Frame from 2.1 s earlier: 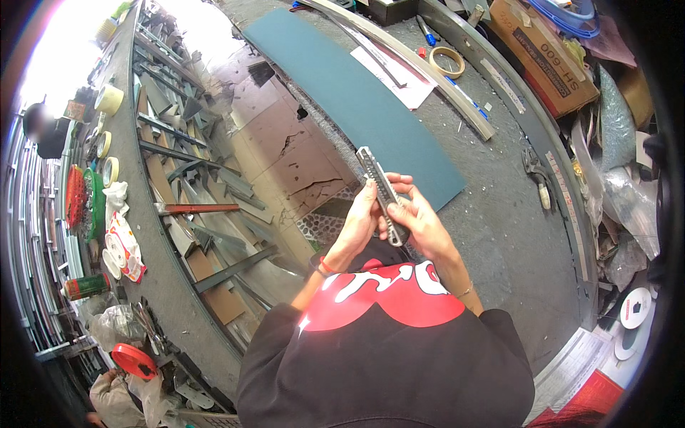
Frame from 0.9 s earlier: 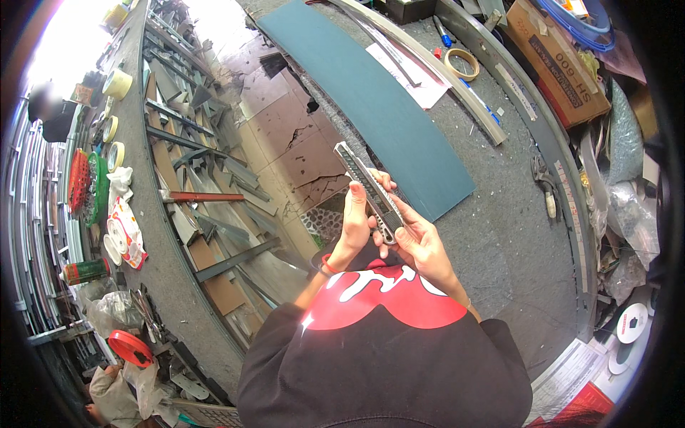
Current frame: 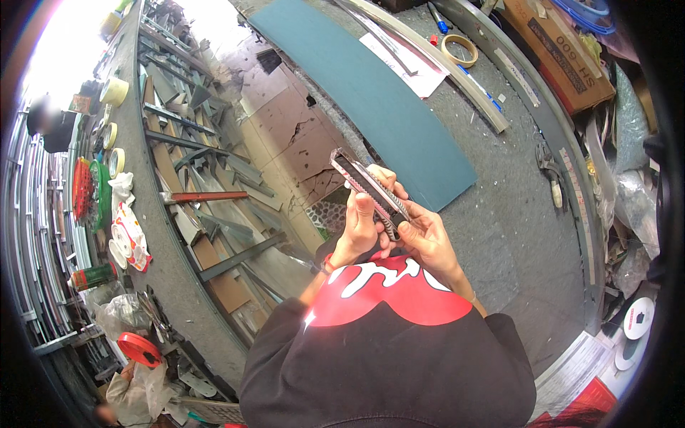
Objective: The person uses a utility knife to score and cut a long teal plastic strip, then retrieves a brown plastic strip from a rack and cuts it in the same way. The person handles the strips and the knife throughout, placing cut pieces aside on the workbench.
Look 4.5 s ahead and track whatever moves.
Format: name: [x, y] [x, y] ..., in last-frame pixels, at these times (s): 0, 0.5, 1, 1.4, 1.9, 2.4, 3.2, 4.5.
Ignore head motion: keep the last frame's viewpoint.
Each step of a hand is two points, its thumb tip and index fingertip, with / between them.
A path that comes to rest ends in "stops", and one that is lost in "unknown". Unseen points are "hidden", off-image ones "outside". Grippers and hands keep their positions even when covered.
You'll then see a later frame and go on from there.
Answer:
silver and black utility knife: [369, 190] [390, 177] [408, 176] [406, 171] [400, 169] [397, 165] [413, 164] [418, 161]
left hand: [358, 202]/[390, 188] [386, 201]/[410, 193] [402, 180]/[420, 187] [396, 175]/[417, 184] [389, 174]/[414, 184] [387, 166]/[411, 177] [357, 165]/[388, 168] [424, 207]/[423, 193]
right hand: [400, 225]/[381, 204] [409, 217]/[387, 204] [419, 204]/[400, 197] [416, 205]/[399, 192] [416, 200]/[395, 194] [412, 195]/[394, 193] [429, 187]/[406, 180] [438, 204]/[427, 164]

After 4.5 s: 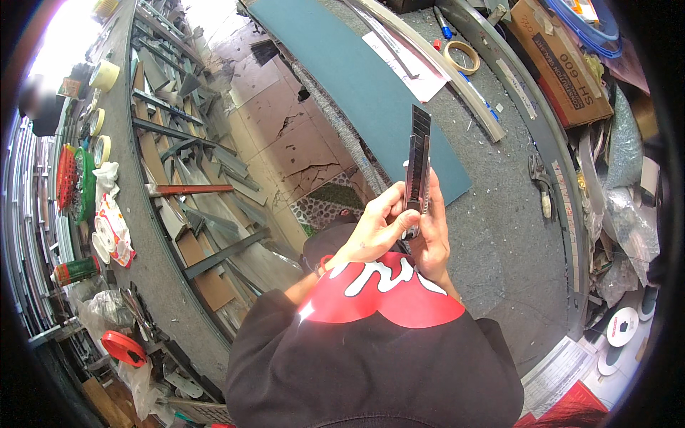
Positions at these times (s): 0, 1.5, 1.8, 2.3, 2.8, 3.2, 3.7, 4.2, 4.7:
silver and black utility knife: [417, 167] [402, 160] [410, 169] [411, 163] [412, 161] [422, 161] [396, 183] [381, 175] [398, 172]
left hand: [421, 214]/[420, 198] [395, 182]/[409, 200] [420, 208]/[418, 181] [415, 199]/[410, 180] [412, 197]/[409, 188] [410, 210]/[403, 167] [382, 159]/[407, 157] [371, 182]/[395, 168] [387, 180]/[408, 177]
right hand: [437, 211]/[425, 170] [411, 208]/[404, 185] [433, 189]/[410, 174] [430, 186]/[410, 167] [424, 194]/[407, 171] [442, 178]/[418, 166] [401, 199]/[390, 172] [405, 207]/[383, 189] [409, 191]/[389, 212]

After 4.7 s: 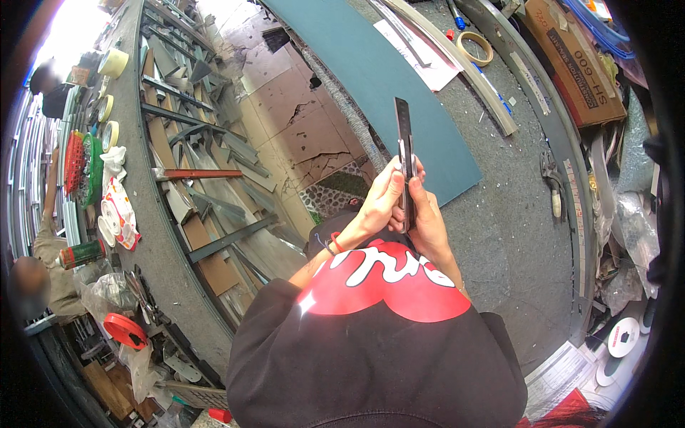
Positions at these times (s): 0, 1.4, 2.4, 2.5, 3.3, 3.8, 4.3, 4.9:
silver and black utility knife: [407, 160] [396, 167] [400, 146] [421, 162] [480, 219] [466, 217] [460, 232] [459, 237]
left hand: [395, 168]/[416, 166] [381, 166]/[405, 145] [402, 164]/[406, 151] [402, 171]/[398, 149] [409, 212]/[426, 193] [403, 211]/[425, 198] [430, 229]/[431, 206] [429, 229]/[430, 203]
right hand: [417, 180]/[396, 201] [412, 195]/[399, 182] [401, 180]/[406, 158] [421, 186]/[433, 161] [465, 217]/[471, 187] [459, 234]/[457, 203] [454, 247]/[453, 223] [458, 254]/[454, 242]

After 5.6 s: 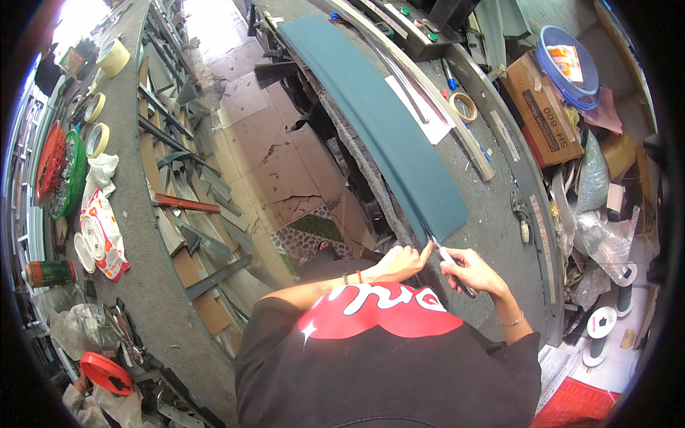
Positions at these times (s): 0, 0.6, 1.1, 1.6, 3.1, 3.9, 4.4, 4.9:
silver and black utility knife: [446, 258] [427, 218] [358, 111] outside [438, 263] [471, 283] [479, 263] [446, 265]
wide teal plastic sheet: [385, 126] [385, 122] [372, 97] [360, 92] [373, 134] [373, 134] [375, 132] [380, 133]
narrow teal plastic strip: hidden hidden hidden [330, 103] [352, 142] [351, 141] [359, 146] [359, 153]
left hand: [413, 262]/[428, 238] [408, 253]/[425, 240] [392, 208]/[407, 193] [386, 207]/[407, 190] [385, 226]/[407, 221] [393, 251]/[413, 241] [408, 259]/[420, 251] [404, 262]/[421, 254]
right hand: [442, 264]/[439, 264] [419, 221]/[414, 221] [351, 109]/[356, 101] outside [440, 282]/[446, 261] [475, 298]/[482, 275] [476, 270]/[475, 252] [452, 275]/[442, 259]

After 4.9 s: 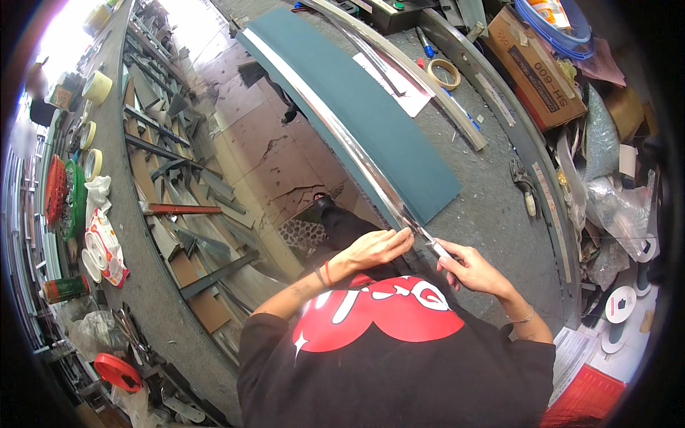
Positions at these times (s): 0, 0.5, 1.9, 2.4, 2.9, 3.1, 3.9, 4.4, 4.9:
silver and black utility knife: [437, 248] [432, 247] [343, 126] [285, 66] [244, 16] outside [608, 207] [539, 234] [544, 218]
wide teal plastic sheet: [364, 113] [368, 114] [357, 97] [369, 110] [343, 100] [343, 100] [343, 100] [342, 109] [352, 106]
narrow teal plastic strip: [332, 137] [334, 137] [325, 121] [332, 126] [312, 118] [298, 130] [366, 39] [381, 51] [381, 51]
left hand: [393, 247]/[409, 237] [398, 247]/[408, 238] [398, 259]/[410, 244] [409, 257]/[419, 246] [406, 254]/[418, 239] [386, 222]/[398, 199] [437, 153]/[442, 149] [386, 167]/[414, 132] [367, 174]/[419, 135]
right hand: [443, 259]/[432, 241] [437, 254]/[428, 240] [345, 128]/[342, 117] [285, 62]/[290, 54] [242, 17]/[249, 11] outside [600, 228]/[603, 212] [549, 236]/[538, 220] [545, 216]/[547, 202]

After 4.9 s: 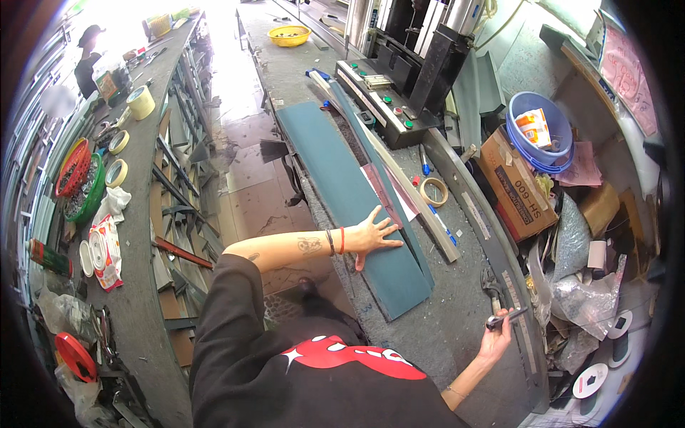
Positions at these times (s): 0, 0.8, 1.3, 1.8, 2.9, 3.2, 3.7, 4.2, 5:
silver and black utility knife: [505, 318] [471, 336] [471, 336] [471, 336] hidden hidden hidden hidden hidden
wide teal plastic sheet: [351, 205] [359, 194] [338, 221] [302, 346] [258, 403] [255, 409] [247, 406] [239, 390] [238, 390]
left hand: [352, 270]/[402, 243] [344, 265]/[332, 256] [349, 306]/[323, 275] outside/[293, 411] outside outside outside [260, 419]/[241, 418] [198, 375]/[185, 370]
right hand: [508, 316]/[512, 303] [374, 222]/[389, 207] [343, 242]/[365, 238] [296, 299]/[281, 301] [254, 399]/[249, 389] [206, 366]/[204, 354] [259, 414]/[251, 399] [238, 414]/[240, 412] [246, 366]/[244, 365]

